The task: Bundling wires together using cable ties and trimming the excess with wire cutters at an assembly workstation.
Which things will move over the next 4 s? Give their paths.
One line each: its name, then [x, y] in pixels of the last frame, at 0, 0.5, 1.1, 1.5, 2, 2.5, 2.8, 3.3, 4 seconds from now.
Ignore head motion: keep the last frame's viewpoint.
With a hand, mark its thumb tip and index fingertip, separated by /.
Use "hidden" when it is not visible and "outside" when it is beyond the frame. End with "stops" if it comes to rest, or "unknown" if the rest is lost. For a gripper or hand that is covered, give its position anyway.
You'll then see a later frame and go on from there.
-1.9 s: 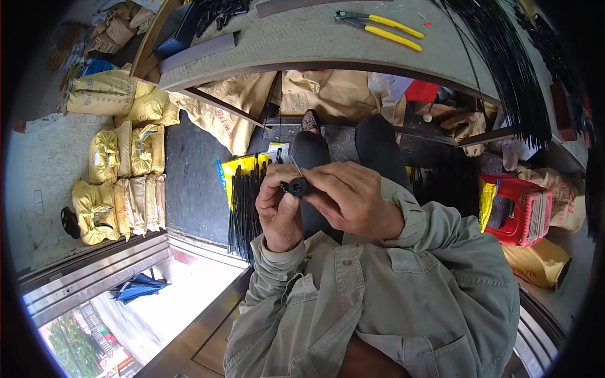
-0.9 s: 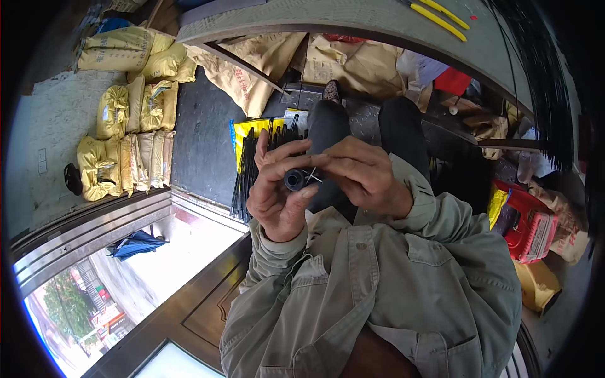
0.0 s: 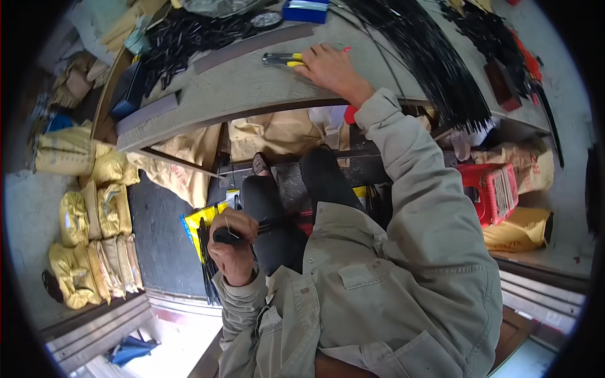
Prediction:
black umbrella rib bundle with wired hub: [225, 235] [238, 215] [239, 220] [261, 250] [266, 243] [258, 237] [236, 222] [234, 203] [213, 201]
yellow-handled wire cutters: [291, 60] [260, 186] [276, 209] [304, 238] [294, 228] [296, 214] [281, 199] [256, 1] outside
left hand: [211, 248]/[246, 219] [228, 226]/[257, 214] [236, 227]/[250, 201] [294, 273]/[280, 224] [300, 264]/[280, 217] [292, 254]/[273, 208] [232, 230]/[246, 191] [222, 210]/[250, 180] [198, 205]/[229, 181]
right hand: [306, 67]/[316, 56] [300, 133]/[289, 135] [306, 183]/[303, 179] [359, 240]/[333, 221] [349, 213]/[322, 191] [342, 199]/[322, 187] [309, 197]/[302, 184] [268, 21]/[270, 16] [275, 12]/[279, 5]

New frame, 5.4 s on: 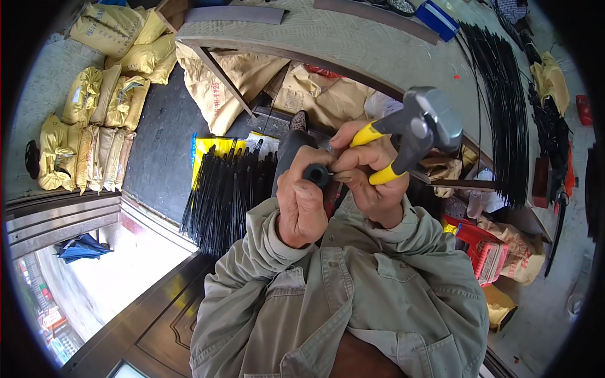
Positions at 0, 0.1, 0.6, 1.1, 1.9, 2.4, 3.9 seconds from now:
black umbrella rib bundle with wired hub: [316, 175] [314, 175] [308, 174] [273, 161] [295, 183] [311, 197] hidden
yellow-handled wire cutters: [392, 144] [389, 145] [380, 135] [368, 162] [365, 178] [393, 199] hidden
left hand: [301, 183]/[330, 161] [298, 181]/[328, 161] [297, 186]/[324, 161] [251, 170]/[300, 152] [287, 197]/[316, 153] [296, 210]/[339, 179] [261, 62]/[245, 33]
right hand: [335, 176]/[340, 164] [331, 177]/[337, 163] [321, 174]/[327, 163] [385, 161]/[378, 147] [405, 181]/[394, 163] [422, 221]/[409, 213] outside

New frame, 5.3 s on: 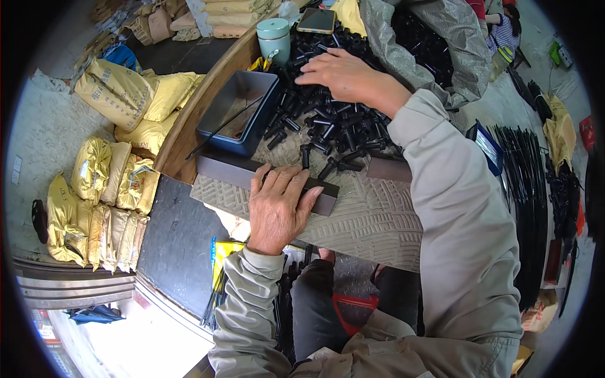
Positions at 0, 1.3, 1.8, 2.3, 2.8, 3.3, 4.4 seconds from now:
dark blue rectangular box: [237, 112] [232, 114] [223, 115] [230, 113] stops
pile of black plastic tube fittings: [336, 104] [320, 115] [318, 119] [333, 118] [334, 104] [328, 105] [333, 111]
left hand: [316, 189]/[306, 172] [260, 165]/[250, 145] [245, 167]/[242, 150] [254, 165]/[249, 148] [257, 165]/[251, 148] stops
right hand: [335, 83]/[308, 84] [313, 71]/[306, 72] [310, 59]/[302, 60] [331, 99]/[306, 107] [383, 116]/[355, 122] [380, 128]/[348, 130] [289, 122]/[271, 122]

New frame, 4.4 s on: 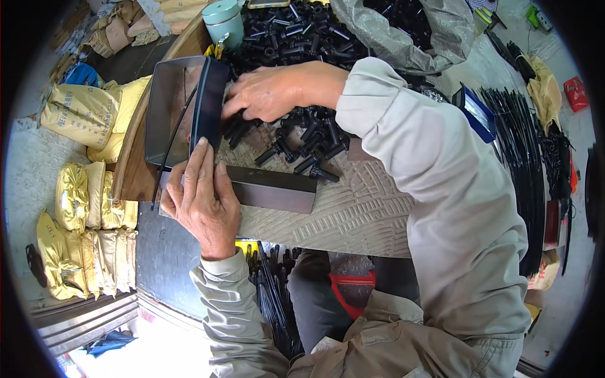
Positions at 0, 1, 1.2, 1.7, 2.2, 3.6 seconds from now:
pile of black plastic tube fittings: [298, 90] [309, 93] [298, 95] [297, 92] [295, 92] [299, 72]
right hand: [249, 111]/[230, 114] [328, 84]/[293, 96] [337, 90]/[300, 104] [326, 78]/[292, 83] [350, 95]/[317, 99] [321, 80]/[305, 77]

